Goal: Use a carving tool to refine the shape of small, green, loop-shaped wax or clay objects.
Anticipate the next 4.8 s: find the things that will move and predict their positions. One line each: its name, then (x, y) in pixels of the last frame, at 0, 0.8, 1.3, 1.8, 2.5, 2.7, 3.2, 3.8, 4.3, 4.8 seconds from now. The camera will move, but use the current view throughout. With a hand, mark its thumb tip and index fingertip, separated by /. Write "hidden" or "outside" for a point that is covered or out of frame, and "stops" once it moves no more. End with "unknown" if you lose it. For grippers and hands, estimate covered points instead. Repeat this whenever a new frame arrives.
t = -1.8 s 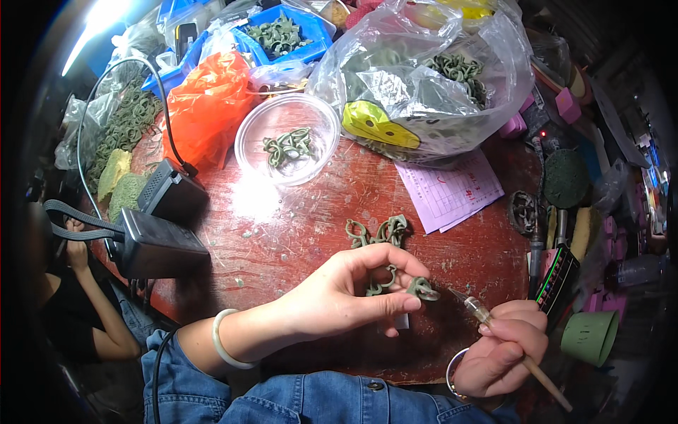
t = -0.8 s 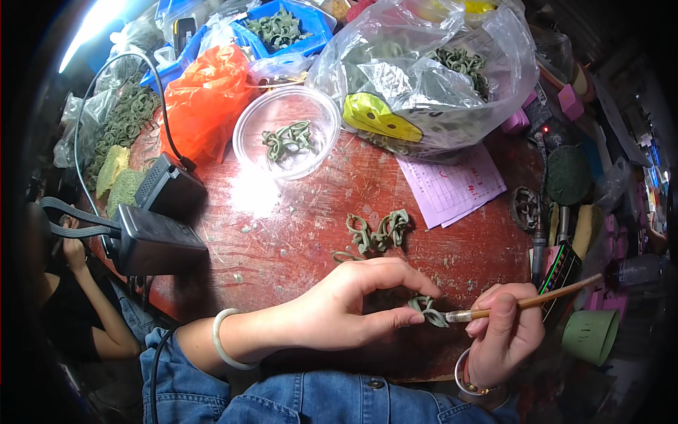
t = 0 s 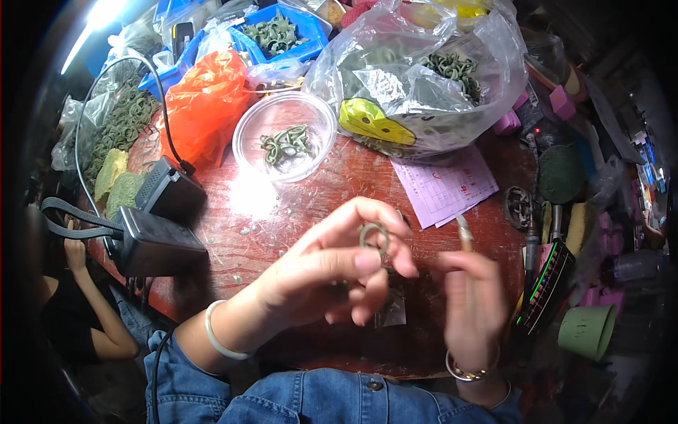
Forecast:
wooden-handled carving knife: (469, 254) (484, 273) (495, 287) (504, 324) (491, 344) (482, 343) (478, 351) (486, 342) (481, 342) (479, 349)
green wax ring: (374, 242) (380, 277) (376, 269) (379, 272) (378, 271) (371, 265) (373, 268) stops
green wax ring: hidden (428, 284) (419, 279) (414, 284) (409, 282) (407, 281) (410, 286) stops
left hand: (368, 257)/(389, 239) (407, 290)/(426, 267) (402, 289)/(418, 262) (401, 288)/(424, 265) (393, 288)/(411, 266) (392, 283)/(411, 258) (394, 292)/(408, 266) (401, 288)/(418, 261) stops
right hand: (453, 277)/(449, 258) (493, 277)/(466, 267) (513, 311)/(491, 264) (464, 323)/(472, 296) (445, 335)/(465, 315) (448, 335)/(462, 314) (439, 352)/(458, 324) (448, 345)/(467, 313) (442, 340)/(462, 310) (444, 353)/(464, 321)

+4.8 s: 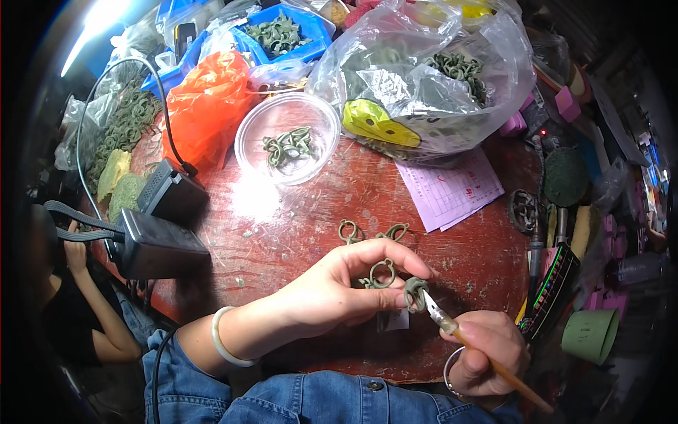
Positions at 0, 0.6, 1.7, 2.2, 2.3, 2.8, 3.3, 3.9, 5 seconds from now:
wooden-handled carving knife: (483, 355) (489, 342) (484, 351) (497, 343) (499, 341) (497, 346) (495, 350) (502, 317) (468, 355)
left hand: (407, 298)/(424, 268) (405, 294)/(423, 262) (405, 293)/(421, 264) (405, 303)/(421, 278) (403, 304)/(421, 281) (406, 299)/(428, 278) (408, 303)/(431, 279) (406, 298)/(429, 276) (403, 292)/(424, 270)
right hand: (448, 358)/(468, 327) (459, 337)/(469, 311) (453, 347)/(461, 322) (466, 340)/(467, 316) (468, 338)/(471, 315) unknown

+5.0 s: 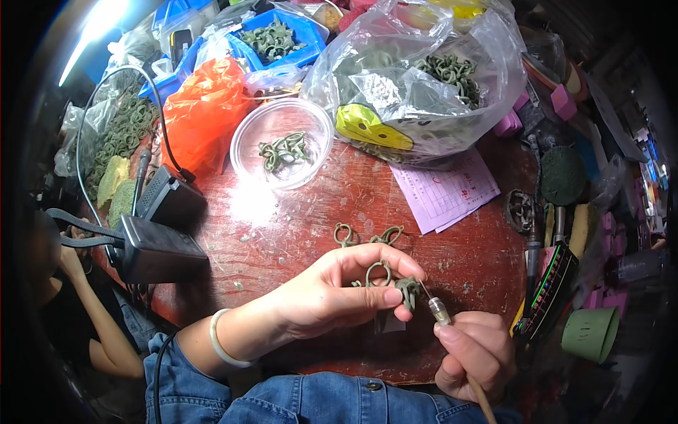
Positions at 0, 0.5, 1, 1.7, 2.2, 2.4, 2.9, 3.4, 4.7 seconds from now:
wooden-handled carving knife: (462, 355) (467, 360) (469, 359) (498, 354) (471, 355) (493, 349) (461, 294) (454, 301) (469, 345)
green wax ring: (376, 276) (376, 274) (378, 278) (370, 270) (366, 269) (367, 268) (377, 296) (376, 279) (370, 273)
green wax ring: (408, 291) (408, 291) (409, 295) (408, 285) (409, 283) (411, 281) (419, 301) (422, 285) (416, 270)
left hand: (397, 294)/(418, 272) (397, 291)/(418, 269) (397, 301)/(415, 279) (393, 299)/(410, 264) (393, 297)/(402, 265) (397, 297)/(403, 267) (403, 325)/(412, 304) (404, 293)/(415, 282) (402, 285)/(402, 278)
right hand: (427, 362)/(444, 334) (430, 361)/(450, 330) (434, 367)/(455, 335) (481, 359)/(473, 335) (433, 361)/(448, 326) (475, 363)/(474, 331) (434, 301)/(440, 275) (428, 304)/(437, 277) (435, 341)/(438, 317)

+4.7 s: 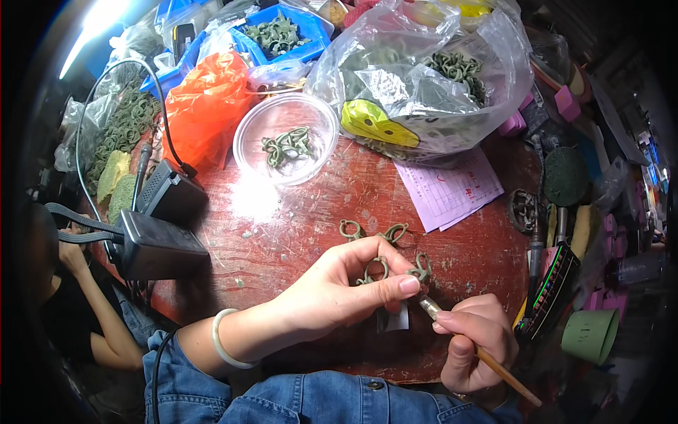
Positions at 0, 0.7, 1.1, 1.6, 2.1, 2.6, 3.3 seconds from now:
wooden-handled carving knife: (474, 346) (471, 352) (429, 296) (475, 303) (503, 307) (502, 340) (505, 345)
green wax ring: (374, 271) (374, 272) (359, 247) (375, 275) (373, 267) (372, 268) (376, 278)
green wax ring: (421, 269) (420, 273) (421, 284) (423, 299) (432, 282) (427, 279) (427, 287)
left hand: (406, 284)/(406, 277) (408, 285)/(404, 279) (382, 266)/(384, 256) (409, 287)/(421, 283) (402, 277)/(420, 267) (402, 283)/(420, 264) (408, 292)/(423, 271)
right hand: (440, 341)/(443, 317) (443, 341)/(443, 318) (410, 306)/(415, 288) (429, 310)/(446, 296) (497, 370)/(474, 314) (472, 339)/(479, 315) (462, 337)/(466, 321)

